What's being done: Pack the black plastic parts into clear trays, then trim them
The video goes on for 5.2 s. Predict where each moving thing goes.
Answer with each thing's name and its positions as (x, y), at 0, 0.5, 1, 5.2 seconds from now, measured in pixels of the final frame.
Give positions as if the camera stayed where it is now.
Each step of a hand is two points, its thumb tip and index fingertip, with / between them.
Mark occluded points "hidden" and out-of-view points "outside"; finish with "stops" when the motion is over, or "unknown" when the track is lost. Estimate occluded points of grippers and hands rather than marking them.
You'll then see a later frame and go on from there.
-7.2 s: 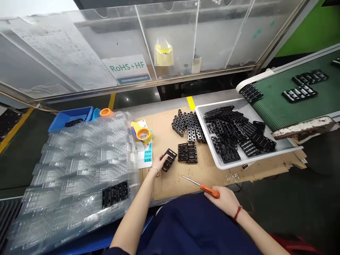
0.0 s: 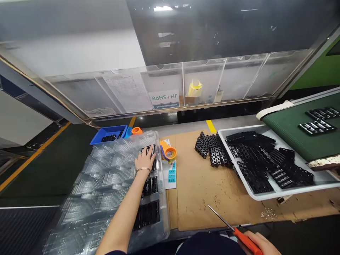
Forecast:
left hand: (154, 153)/(151, 145) (169, 143)/(165, 137) (216, 135)/(210, 129) (186, 156)/(181, 149)

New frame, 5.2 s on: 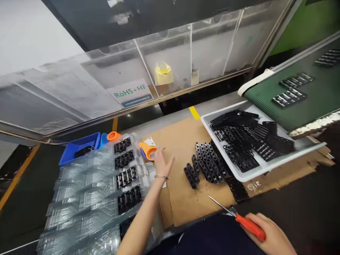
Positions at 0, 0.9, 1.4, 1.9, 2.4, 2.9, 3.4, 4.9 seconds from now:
orange-handled screwdriver: (240, 220) (231, 220) (226, 222) (232, 216) (237, 218) (240, 222) (228, 222) outside
black plastic part: hidden (184, 202) (98, 244) (103, 252) (99, 252) stops
black plastic part: (190, 177) (190, 177) (190, 177) (190, 177) (190, 177) (186, 186) (179, 209) (102, 219)
black plastic part: (239, 190) (239, 190) (239, 190) (239, 190) (239, 190) (239, 190) (239, 190) (218, 204)
left hand: (171, 156)/(164, 149) (183, 187)/(183, 188) (107, 249)/(103, 234) (110, 251)/(101, 240) (182, 180)/(172, 172) (185, 174)/(185, 173) (177, 197)/(173, 191) (220, 190)/(227, 195)
right hand: (246, 229)/(247, 231) (234, 225)/(248, 235) (229, 230)/(227, 224) (234, 225)/(232, 218) (239, 224)/(240, 222) (243, 227)/(256, 239) (230, 229)/(237, 234) outside

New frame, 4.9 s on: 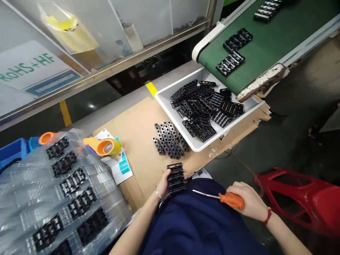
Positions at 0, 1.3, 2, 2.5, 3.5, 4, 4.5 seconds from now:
orange-handled screwdriver: (224, 198) hidden hidden (194, 185) (198, 174) (190, 175) (181, 176)
black plastic part: (176, 178) (151, 192) (29, 213) (34, 214) stops
black plastic part: hidden hidden hidden hidden (154, 176) (44, 191) (27, 194)
left hand: (172, 167)/(184, 167) (138, 183)/(140, 182) (17, 217)/(2, 223) (119, 155)/(110, 151) (152, 164)/(153, 167) (47, 185)/(45, 181) (50, 176)/(41, 174)

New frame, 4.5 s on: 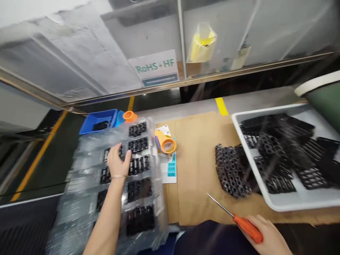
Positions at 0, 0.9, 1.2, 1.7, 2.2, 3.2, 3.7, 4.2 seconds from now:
orange-handled screwdriver: (239, 221) (249, 223) (251, 225) (254, 229) (257, 233) outside hidden hidden
black plastic part: hidden (195, 163) (189, 174) (110, 134) (117, 136) stops
black plastic part: hidden hidden hidden hidden hidden (206, 199) (111, 230) (71, 239)
left hand: (134, 151)/(128, 144) (199, 154)/(198, 154) (194, 163)/(192, 165) (114, 135)/(110, 130) (158, 152)/(151, 143) (205, 183)/(203, 183) (114, 236)/(113, 223) (78, 248)/(76, 235)
right hand: (245, 226)/(242, 223) (255, 230)/(260, 240) unknown

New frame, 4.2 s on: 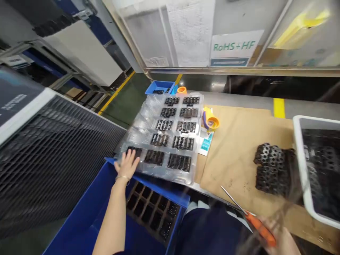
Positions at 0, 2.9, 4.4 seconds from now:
orange-handled screwdriver: hidden (293, 251) (259, 219)
black plastic part: (134, 152) (137, 143) (137, 143)
black plastic part: hidden (249, 148) (144, 123)
left hand: (138, 157)/(136, 151) (262, 146)/(257, 142) (154, 123)/(148, 119)

